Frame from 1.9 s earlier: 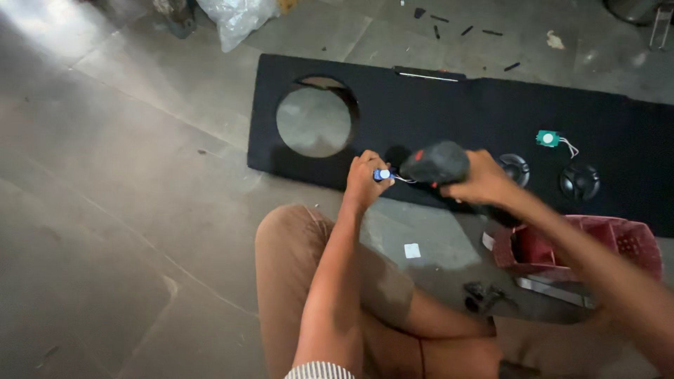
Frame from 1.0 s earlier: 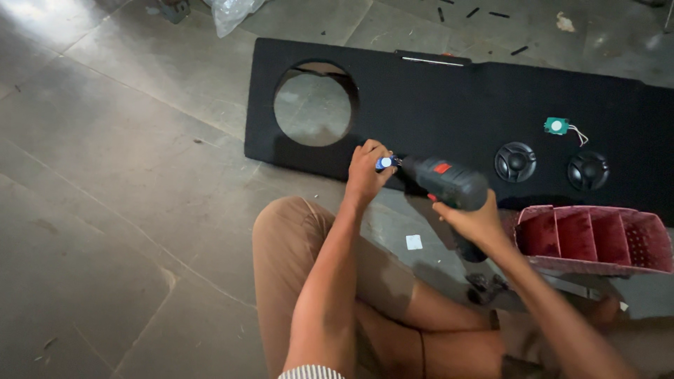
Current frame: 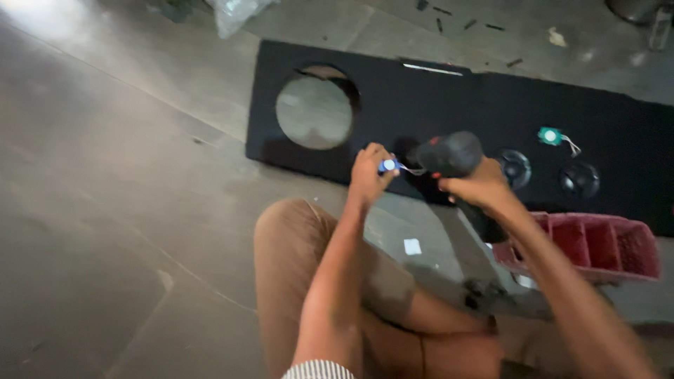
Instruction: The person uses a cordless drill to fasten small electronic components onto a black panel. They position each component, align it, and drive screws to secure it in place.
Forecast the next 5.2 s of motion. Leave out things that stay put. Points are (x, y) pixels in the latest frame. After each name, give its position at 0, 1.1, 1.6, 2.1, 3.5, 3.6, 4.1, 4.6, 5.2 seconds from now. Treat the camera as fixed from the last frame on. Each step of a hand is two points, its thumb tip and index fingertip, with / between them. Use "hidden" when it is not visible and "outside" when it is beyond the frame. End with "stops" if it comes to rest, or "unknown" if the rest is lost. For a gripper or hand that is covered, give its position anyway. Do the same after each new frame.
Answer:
dark cordless drill: (457, 164) (473, 159) (468, 156) (447, 142) (435, 141) (434, 142) (431, 143) stops
right hand: (443, 185)/(449, 168) (453, 177)/(456, 145) (451, 181)/(452, 159) (444, 175)/(441, 160) (443, 173)/(435, 158) (439, 172)/(436, 160) (436, 170)/(437, 163) (437, 173)/(441, 154) (437, 170)/(438, 159)

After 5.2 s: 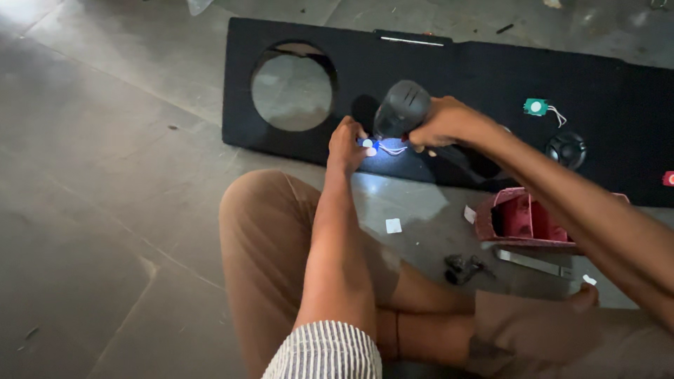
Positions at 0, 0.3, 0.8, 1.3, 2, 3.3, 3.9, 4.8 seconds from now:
dark cordless drill: (409, 115) (412, 113) (408, 116) (407, 117) (403, 121) (418, 123) (444, 122) (437, 183)
left hand: (373, 152)/(364, 138) (374, 150)/(364, 138) (370, 150)/(364, 137) (371, 149)/(365, 137) (370, 151)/(364, 139) (367, 150)/(364, 133) (344, 127)/(344, 124) (365, 145)/(371, 146)
right hand: (419, 145)/(421, 135) (421, 146)/(424, 142) (416, 145)/(417, 141) (420, 148)/(423, 146) (422, 148)/(424, 144) (431, 147)/(430, 125) (437, 158)/(441, 133) (413, 205)/(416, 189)

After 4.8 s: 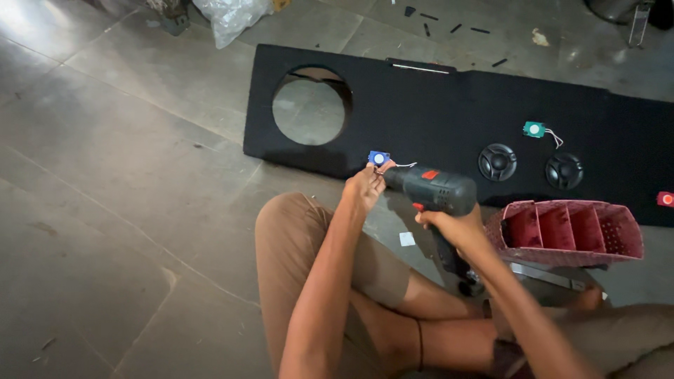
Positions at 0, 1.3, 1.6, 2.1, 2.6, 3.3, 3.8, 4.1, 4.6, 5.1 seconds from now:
dark cordless drill: (442, 197) (428, 201) (429, 180) (394, 141) (388, 133) (387, 135) (385, 140) (385, 143) (452, 162) (451, 231)
left hand: (371, 164)/(377, 165) (376, 184)/(384, 164) (370, 175)/(381, 168) (355, 114)/(341, 125) (346, 100)/(337, 102) (346, 98)/(331, 104) (349, 97)/(335, 99) (348, 106)/(334, 116) (363, 160)/(341, 127) (372, 162)/(361, 117)
right hand: (420, 217)/(423, 203) (413, 215)/(414, 204) (419, 204)/(423, 188) (403, 167)/(412, 160) (402, 160)/(407, 150) (403, 160)/(408, 149) (400, 163)/(409, 148) (406, 161)/(410, 150) (456, 190)/(459, 167) (457, 244)/(462, 221)

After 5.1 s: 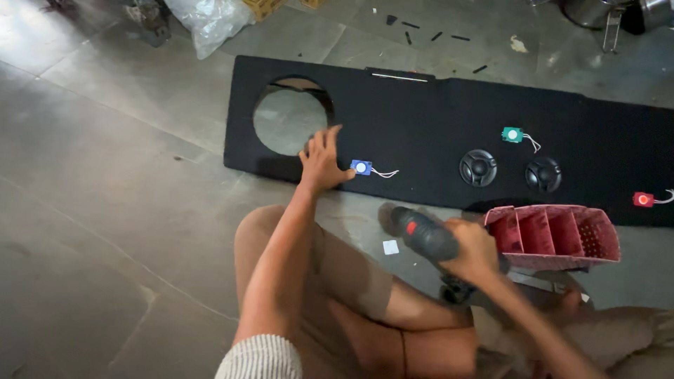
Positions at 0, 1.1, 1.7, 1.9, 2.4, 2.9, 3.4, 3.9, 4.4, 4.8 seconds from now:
dark cordless drill: (432, 240) (407, 254) stops
pink divided plastic basket: (553, 236) (553, 236) (553, 236) (553, 236) (549, 236) (604, 255) (586, 249) stops
left hand: (351, 174)/(337, 128) (361, 177)/(364, 166) (364, 176)/(361, 143) (356, 174)/(345, 136) (356, 167)/(321, 143) (355, 167)/(320, 148) (356, 169)/(322, 145) (352, 170)/(322, 148) (345, 167)/(322, 142) (350, 173)/(320, 141)
right hand: (438, 254)/(441, 230) (430, 260)/(421, 235) (437, 271)/(423, 231) (440, 274)/(428, 223) (502, 241)/(512, 202) (554, 235)/(562, 218) (396, 192)/(410, 171) (355, 173)/(383, 157) (368, 184)/(382, 161) (388, 210)/(384, 179)

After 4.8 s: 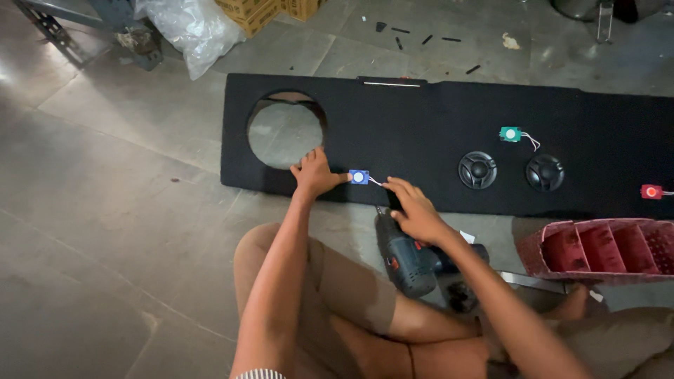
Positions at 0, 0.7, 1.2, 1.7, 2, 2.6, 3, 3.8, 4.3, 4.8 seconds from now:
dark cordless drill: (415, 259) (408, 255) (391, 232) (385, 243) (386, 245) (388, 248) (384, 246) (382, 246) (392, 236) (392, 236)
left hand: (351, 180)/(320, 149) (344, 160)/(324, 146) (350, 165)/(326, 145) (370, 182)/(334, 134) (370, 184)/(362, 169) (361, 177)/(360, 170) (365, 186)/(364, 169) (354, 171)/(356, 172) (352, 177)/(325, 142) (358, 180)/(322, 144)
right hand: (391, 216)/(385, 184) (411, 273)/(405, 224) (388, 248)/(386, 204) (384, 258)/(380, 215) (383, 257)/(380, 218) (385, 261)/(382, 220) (385, 258)/(381, 220) (385, 256)/(382, 220) (387, 251)/(388, 207) (388, 251)/(390, 207)

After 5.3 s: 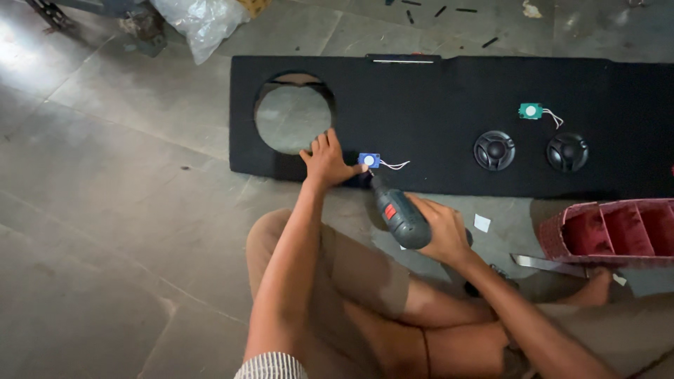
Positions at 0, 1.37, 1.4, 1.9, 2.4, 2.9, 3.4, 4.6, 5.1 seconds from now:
dark cordless drill: (408, 218) (391, 176) (388, 171) (372, 146) (374, 136) (385, 133) (429, 153) (372, 139) (362, 143)
left hand: (363, 169)/(328, 130) (358, 144)/(330, 131) (357, 143)/(329, 131) (344, 130)/(338, 129) (346, 121)/(334, 126) (348, 120)/(334, 126) (346, 121)/(333, 124) (348, 127)/(341, 120) (354, 127)/(351, 116)
right hand: (403, 234)/(403, 193) (386, 197)/(400, 177) (384, 194)/(402, 173) (381, 171)/(387, 168) (392, 162)/(395, 149) (395, 160)/(396, 143) (414, 174)/(411, 177) (394, 158)/(391, 146) (392, 152)/(394, 141)

